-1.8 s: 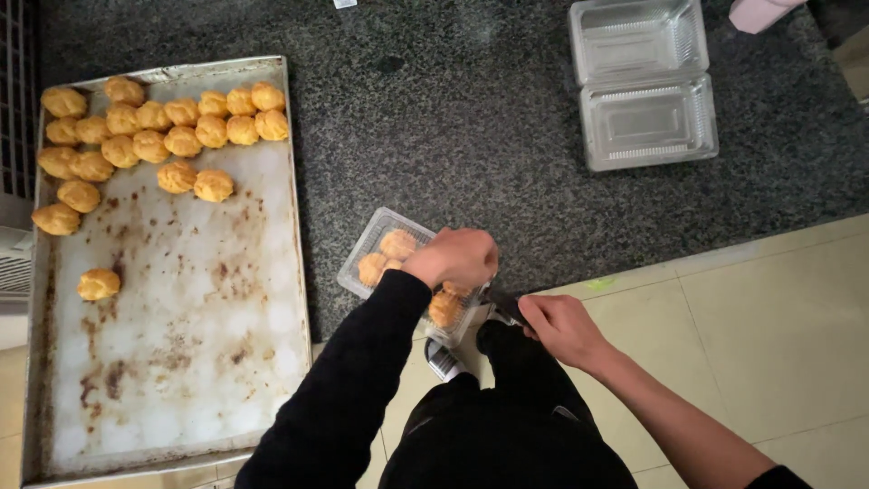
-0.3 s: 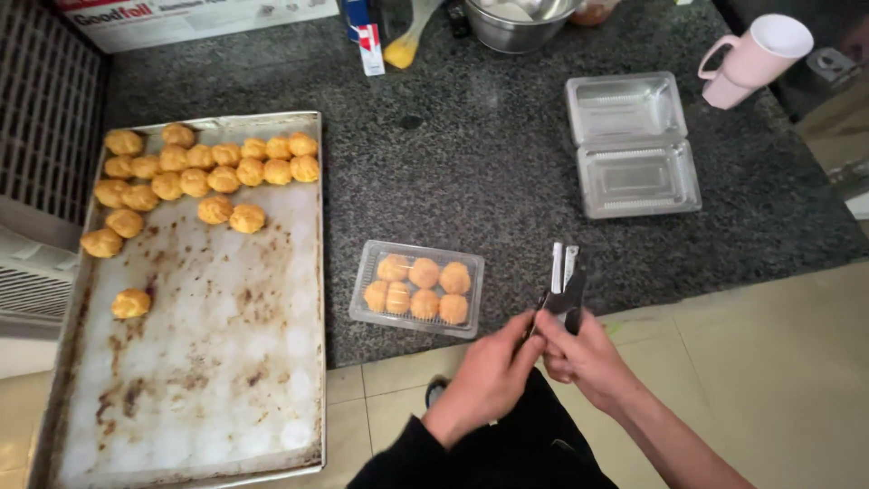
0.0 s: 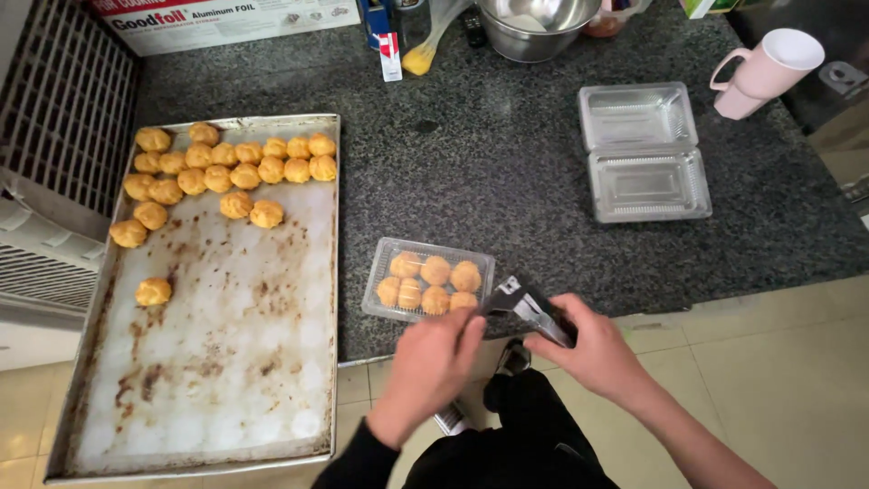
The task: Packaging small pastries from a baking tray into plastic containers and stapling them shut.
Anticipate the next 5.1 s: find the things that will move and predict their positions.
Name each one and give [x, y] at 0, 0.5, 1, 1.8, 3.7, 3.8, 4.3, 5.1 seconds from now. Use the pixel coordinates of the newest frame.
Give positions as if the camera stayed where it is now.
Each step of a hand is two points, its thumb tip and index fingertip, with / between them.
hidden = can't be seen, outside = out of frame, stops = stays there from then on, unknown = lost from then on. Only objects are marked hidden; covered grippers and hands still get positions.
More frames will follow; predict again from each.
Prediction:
black and silver stapler: [527, 310] [564, 292] [568, 285] [714, 182] [480, 130] [492, 141] [518, 133] [534, 147]
small blue staple box: hidden hidden hidden hidden outside outside [546, 148] [580, 179]
left hand: [479, 321]/[478, 326] [451, 306]/[447, 348] [473, 306]/[479, 346] [654, 160]/[536, 141] outside outside [559, 161]/[544, 102] [568, 156]/[569, 141]
right hand: [529, 342]/[544, 307] [630, 280]/[591, 275] [624, 271]/[596, 268] [787, 138]/[733, 153] [503, 109]/[499, 102] [511, 109]/[506, 101] [545, 126]/[505, 134] [562, 166]/[528, 165]

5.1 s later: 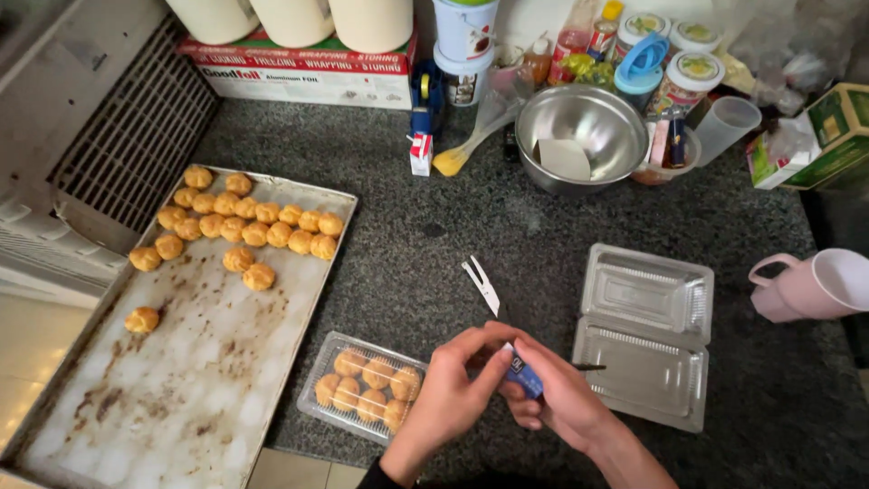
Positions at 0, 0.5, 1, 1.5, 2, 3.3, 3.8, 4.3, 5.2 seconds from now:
black and silver stapler: [497, 312] [504, 316] [506, 317] [507, 317] [507, 320] [483, 286] [487, 288] [491, 290] [522, 347]
small blue staple box: [523, 372] [525, 378] [526, 379] [522, 378] [524, 391] [495, 331] outside outside hidden
strip of metal staples: hidden hidden hidden hidden hidden hidden hidden [313, 49] [397, 244]
left hand: [507, 353]/[517, 334] [500, 353]/[512, 335] [505, 359]/[501, 353] [487, 342]/[482, 346] [499, 354]/[492, 361] [484, 334]/[479, 298] outside [314, 64]/[317, 46] [391, 318]/[400, 314]
right hand: [517, 345]/[488, 327] [522, 353]/[496, 346] [520, 352]/[515, 373] [522, 350]/[512, 375] [515, 360]/[517, 385] [509, 308]/[488, 289] unknown

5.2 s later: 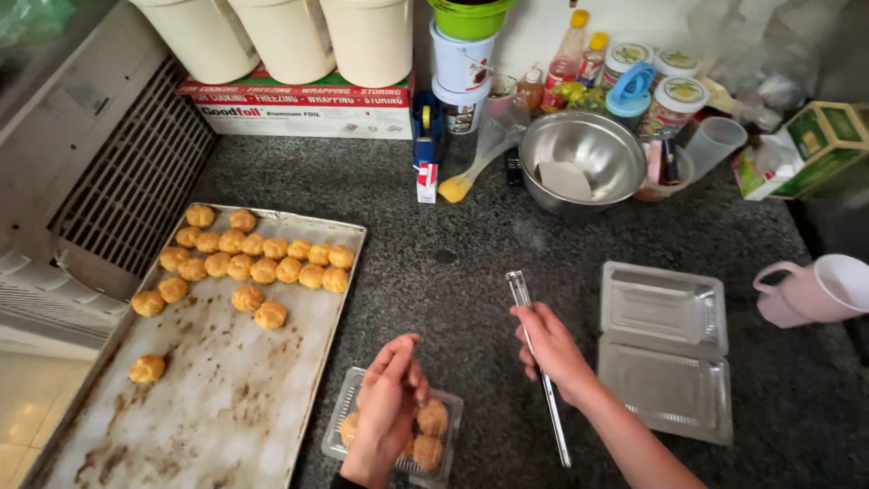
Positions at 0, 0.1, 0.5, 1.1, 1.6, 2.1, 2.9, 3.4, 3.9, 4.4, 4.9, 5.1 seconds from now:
black and silver stapler: [539, 364] [552, 383] [562, 439] [550, 463] [555, 459] [538, 448] [536, 452] [541, 449] [539, 442] [541, 447] [558, 415] [569, 402]
strip of metal staples: [412, 268] [423, 289] [465, 375] [509, 397] hidden hidden hidden hidden hidden hidden hidden hidden
left hand: [409, 343]/[416, 339] [412, 345]/[419, 338] [458, 374]/[463, 351] [514, 400]/[509, 377] [523, 390]/[527, 372] [532, 381]/[545, 372] [526, 387]/[542, 367] [532, 383]/[552, 337] [532, 368]/[510, 311] [535, 365]/[509, 311] [536, 398]/[514, 360] [563, 480]/[549, 430]
right hand: [523, 311]/[515, 320] [534, 319]/[516, 329] [550, 374]/[526, 371] [547, 379]/[532, 416] [544, 392]/[531, 408] [525, 395]/[517, 400] [516, 380]/[518, 396] [520, 383]/[523, 395] [522, 389]/[514, 401] [527, 393]/[522, 403] [562, 344]/[535, 352] [583, 324]/[554, 338]

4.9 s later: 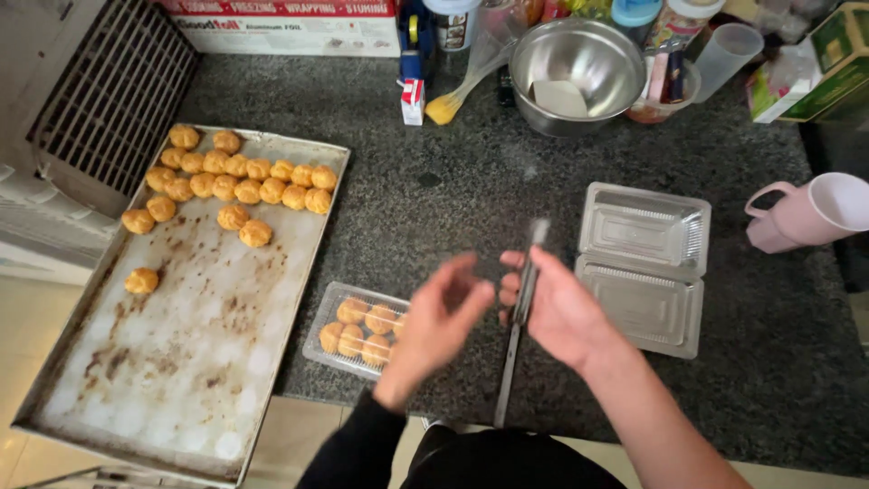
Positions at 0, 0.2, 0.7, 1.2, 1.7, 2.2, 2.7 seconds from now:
black and silver stapler: [520, 315] [528, 300] [511, 288] [455, 332] [442, 400] [486, 458] [469, 412]
left hand: [494, 294]/[479, 263] [513, 366]/[509, 328] [452, 379]/[451, 345] [420, 346]/[411, 315] [413, 419]/[406, 423] outside [310, 403]/[316, 392]
right hand: [528, 248]/[502, 258] [548, 227]/[519, 242] [557, 225]/[529, 240] [455, 350]/[484, 347] [443, 394]/[441, 426] [475, 437]/[454, 448] [448, 405]/[443, 418]

